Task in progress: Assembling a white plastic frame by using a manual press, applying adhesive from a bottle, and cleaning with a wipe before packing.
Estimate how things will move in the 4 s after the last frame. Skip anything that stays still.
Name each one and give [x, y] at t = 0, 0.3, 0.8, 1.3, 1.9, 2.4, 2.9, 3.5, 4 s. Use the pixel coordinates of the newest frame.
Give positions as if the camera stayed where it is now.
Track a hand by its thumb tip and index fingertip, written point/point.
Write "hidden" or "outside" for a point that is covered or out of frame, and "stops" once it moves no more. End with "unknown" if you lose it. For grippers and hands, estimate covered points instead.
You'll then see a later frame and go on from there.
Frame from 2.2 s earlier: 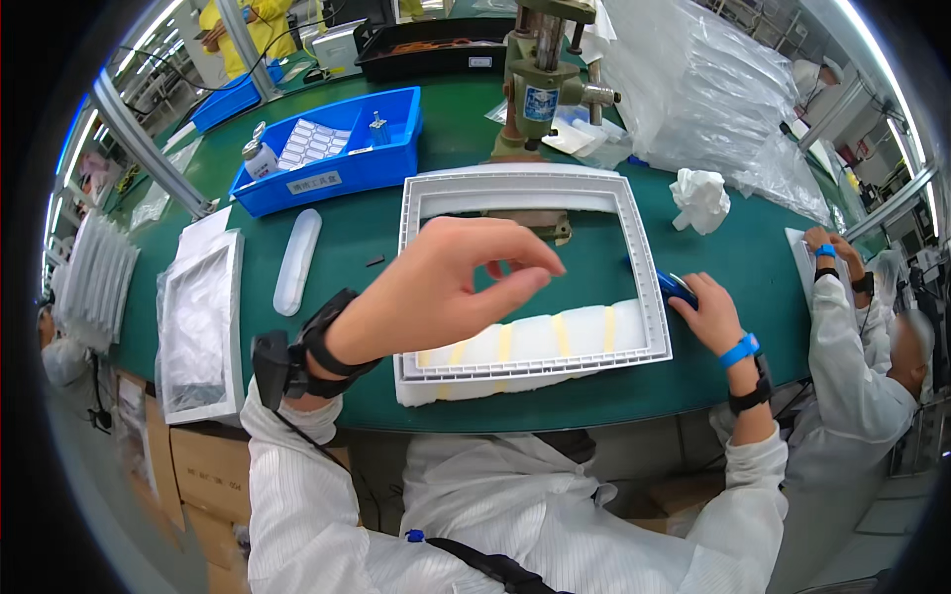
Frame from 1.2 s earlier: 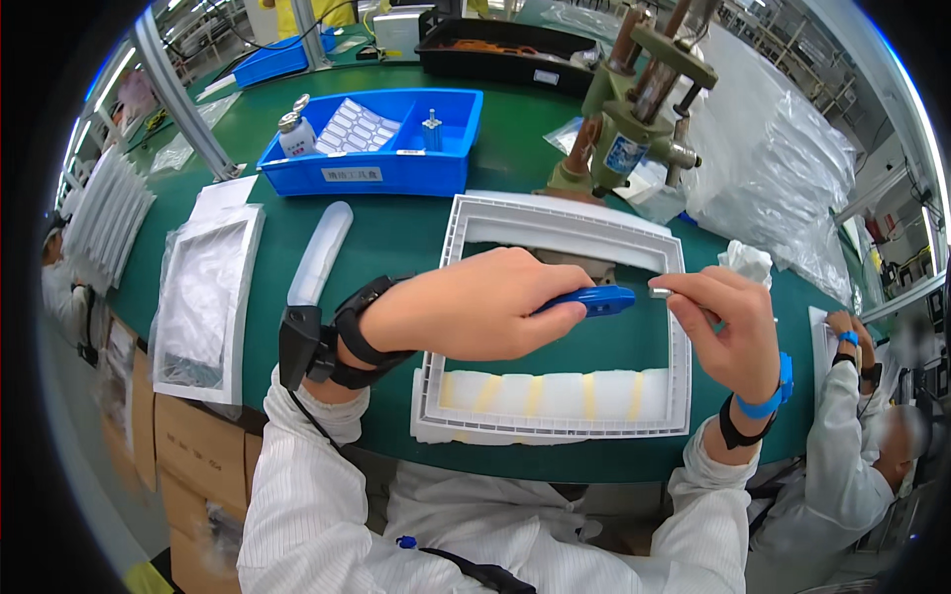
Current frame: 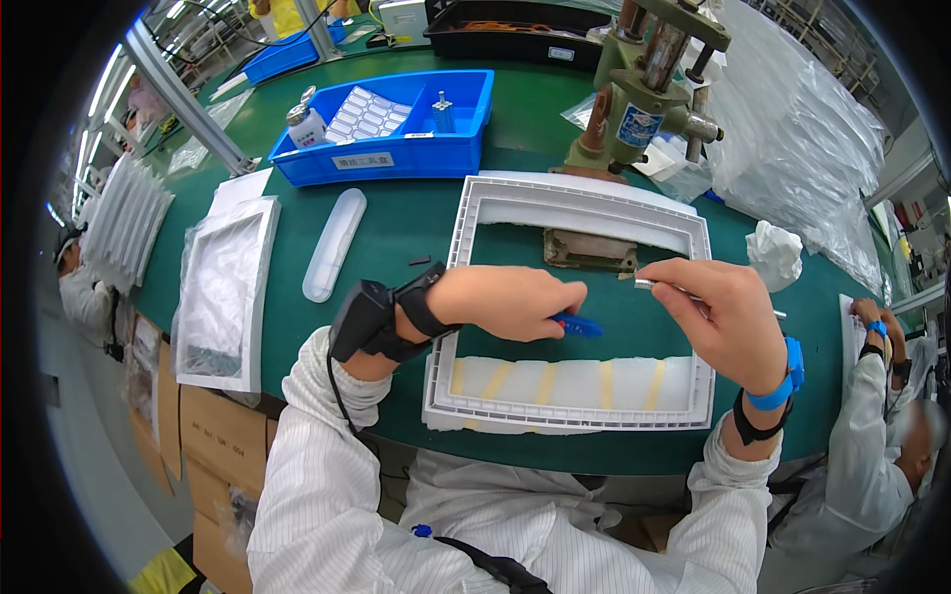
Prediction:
blue pen-shaped tester: [574, 324] [544, 314] stops
silver rod of stacked magnets: [709, 298] [700, 299] [676, 305] [673, 336] [673, 376] [653, 404] [725, 321] [739, 283] [738, 285]
left hand: [562, 333]/[564, 313] [576, 316]/[594, 292] [605, 298]/[616, 284] [591, 342]/[596, 331] [586, 382]/[590, 395] [572, 380]/[574, 390] [548, 181]/[551, 181] [592, 172]/[589, 167] [592, 195]/[591, 188]
right hand: [665, 289]/[655, 276] [654, 294]/[649, 285] [643, 301]/[643, 291] [623, 345]/[626, 332] [638, 393]/[631, 387] [625, 424]/[618, 417] [698, 315]/[696, 308] [716, 279]/[713, 270] [719, 277]/[716, 270]

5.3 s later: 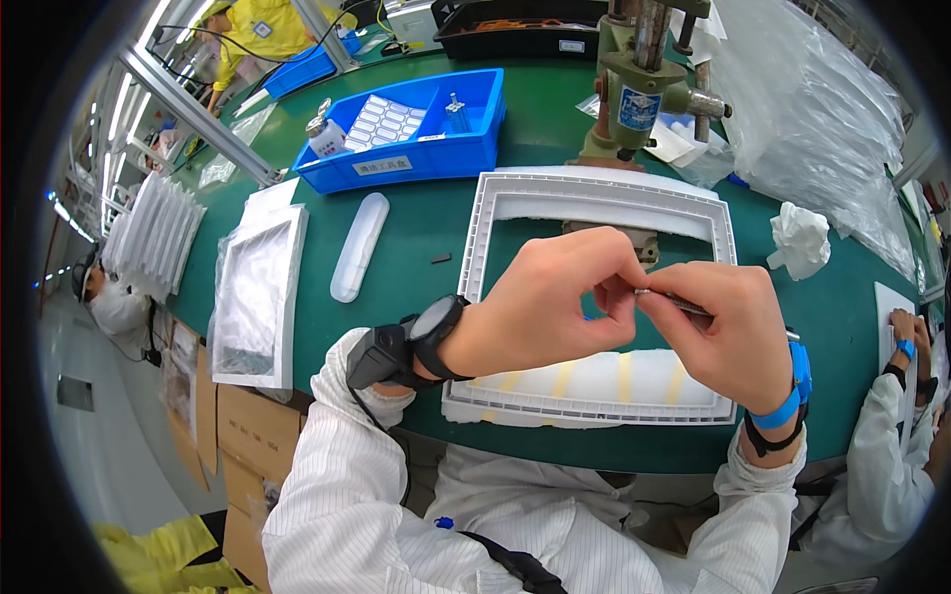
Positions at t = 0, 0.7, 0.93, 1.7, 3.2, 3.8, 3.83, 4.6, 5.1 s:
silver rod of stacked magnets: [687, 304] [705, 362] [696, 354] [672, 358] [685, 352] [683, 355] [683, 355] [685, 348] [679, 344]
left hand: [620, 301]/[631, 288] [608, 364]/[618, 363] [609, 364]/[619, 357] [612, 361]/[622, 353] [467, 281]/[469, 268] [467, 279]/[472, 266] [467, 279]/[472, 265] [464, 281]/[465, 273] [473, 274]/[464, 274]
right hand: [652, 304]/[649, 295] [649, 371]/[656, 370] [647, 369]/[654, 364] [652, 366]/[657, 362] [682, 371]/[675, 346] [673, 374]/[670, 346] [672, 374]/[670, 346] [676, 370]/[672, 341] [678, 363]/[666, 341]

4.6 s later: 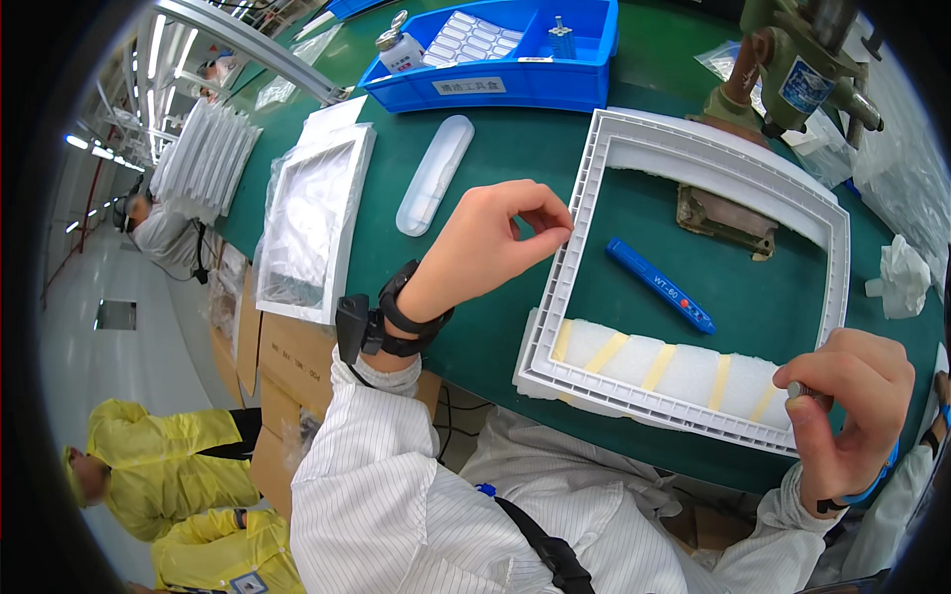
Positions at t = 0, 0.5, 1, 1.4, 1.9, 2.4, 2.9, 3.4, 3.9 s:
silver rod of stacked magnets: [805, 391] [798, 381] [729, 465] [670, 529] [621, 534] [596, 526] [594, 523] [577, 524] [580, 522]
left hand: [561, 233]/[563, 224] [571, 225]/[560, 224] [626, 435]/[671, 426] [620, 502]/[639, 508] [578, 518]/[595, 524] [560, 508]/[583, 510] [560, 506]/[580, 505] [549, 511]/[567, 504] [555, 513]/[568, 505]
right hand: [788, 411]/[796, 378] [790, 399]/[788, 373] [713, 466]/[718, 461] [643, 523]/[645, 517] [599, 534]/[595, 529] [579, 524]/[572, 513] [575, 516]/[574, 509] [562, 522]/[563, 514] [568, 518]/[568, 510]

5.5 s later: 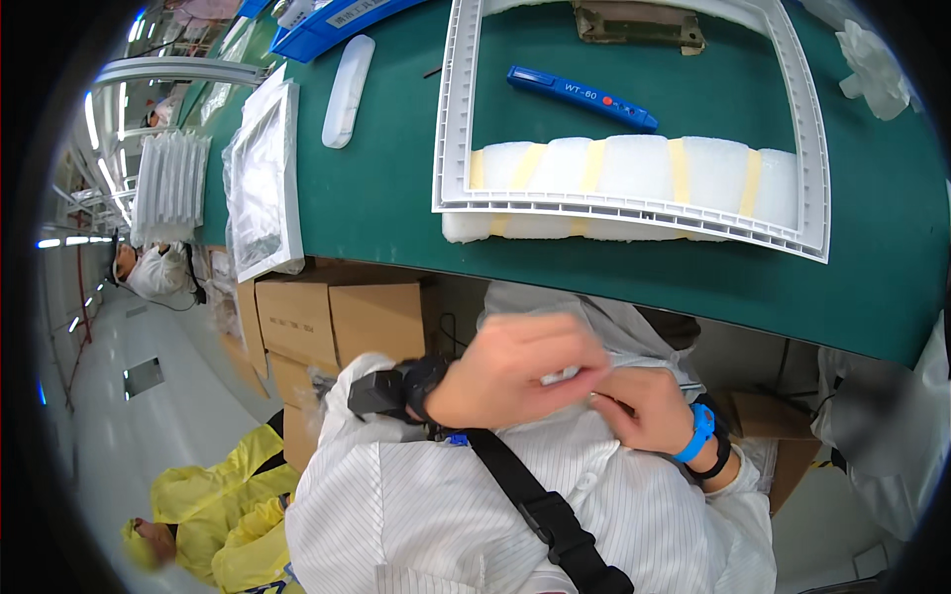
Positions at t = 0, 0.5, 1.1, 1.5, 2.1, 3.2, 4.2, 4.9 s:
silver rod of stacked magnets: [615, 404] [609, 407] [609, 408] [615, 399] [654, 365] [588, 410] [828, 334] [842, 256]
left hand: [587, 375]/[590, 364] [627, 229]/[642, 220] [625, 230]/[646, 217] [620, 227]/[642, 211] [620, 272]/[659, 261] [563, 400]/[573, 390] [771, 133]/[770, 131] [785, 95]/[799, 97]
right hand: [598, 401]/[593, 393] [595, 406]/[588, 398] [594, 407]/[587, 399] [599, 399]/[591, 392] [648, 368]/[632, 360] [576, 410]/[576, 405] [825, 334]/[816, 316] [844, 248]/[838, 236]

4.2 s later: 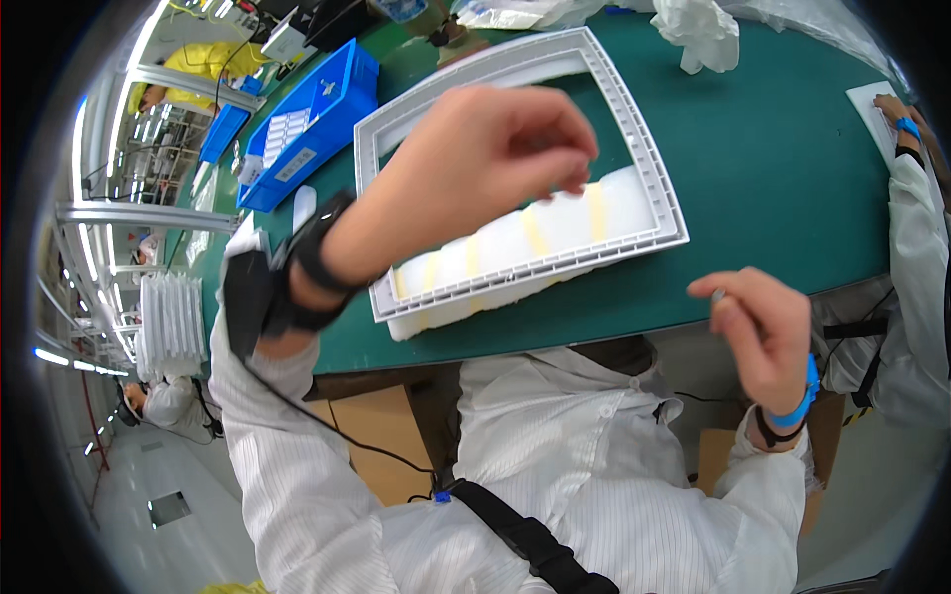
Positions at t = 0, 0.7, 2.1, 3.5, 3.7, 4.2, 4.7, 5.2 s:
blue pen-shaped tester: [463, 202] [463, 202] [463, 202] [491, 127] [519, 133] [529, 116] [508, 141] [453, 177]
silver rod of stacked magnets: [724, 300] [736, 228] [719, 141] [696, 111] stops
left hand: [575, 169]/[578, 167] [618, 115]/[629, 110] [644, 107]/[636, 120] [455, 133]/[458, 118] [362, 170]/[367, 161] [379, 192]/[387, 177] [383, 195]/[386, 168] [384, 193]/[387, 164]
right hand: [721, 302]/[702, 291] [736, 214]/[727, 206] [662, 126]/[658, 120] [445, 125]/[445, 117] [465, 107]/[465, 131] [490, 92]/[493, 115] [458, 121]/[473, 139] [419, 193]/[439, 195]

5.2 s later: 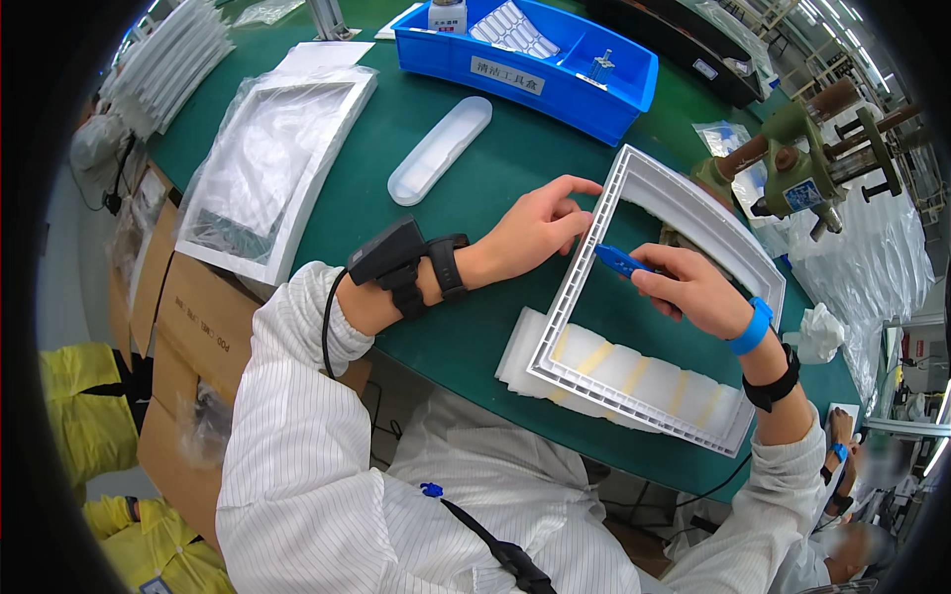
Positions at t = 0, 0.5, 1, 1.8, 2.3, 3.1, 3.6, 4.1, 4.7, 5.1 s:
blue pen-shaped tester: [632, 267] [675, 308] [688, 381] [760, 341] [737, 351] [707, 319] [668, 311] [654, 333] stops
left hand: [584, 221]/[600, 195] [585, 217]/[598, 194] [576, 210]/[589, 190] [567, 207]/[581, 186] [575, 222]/[581, 185] [547, 172]/[557, 160] [542, 202]/[546, 191] [571, 153]/[576, 149] [555, 152]/[560, 149] [552, 151]/[555, 146]
right hand: [637, 277]/[630, 282] [680, 319]/[664, 301] [697, 386]/[680, 375] [767, 336]/[752, 320] [748, 355]/[731, 349] [723, 296]/[703, 303] [694, 282]/[671, 316] [769, 253]/[753, 233] [712, 240]/[701, 228] [710, 247]/[700, 238]

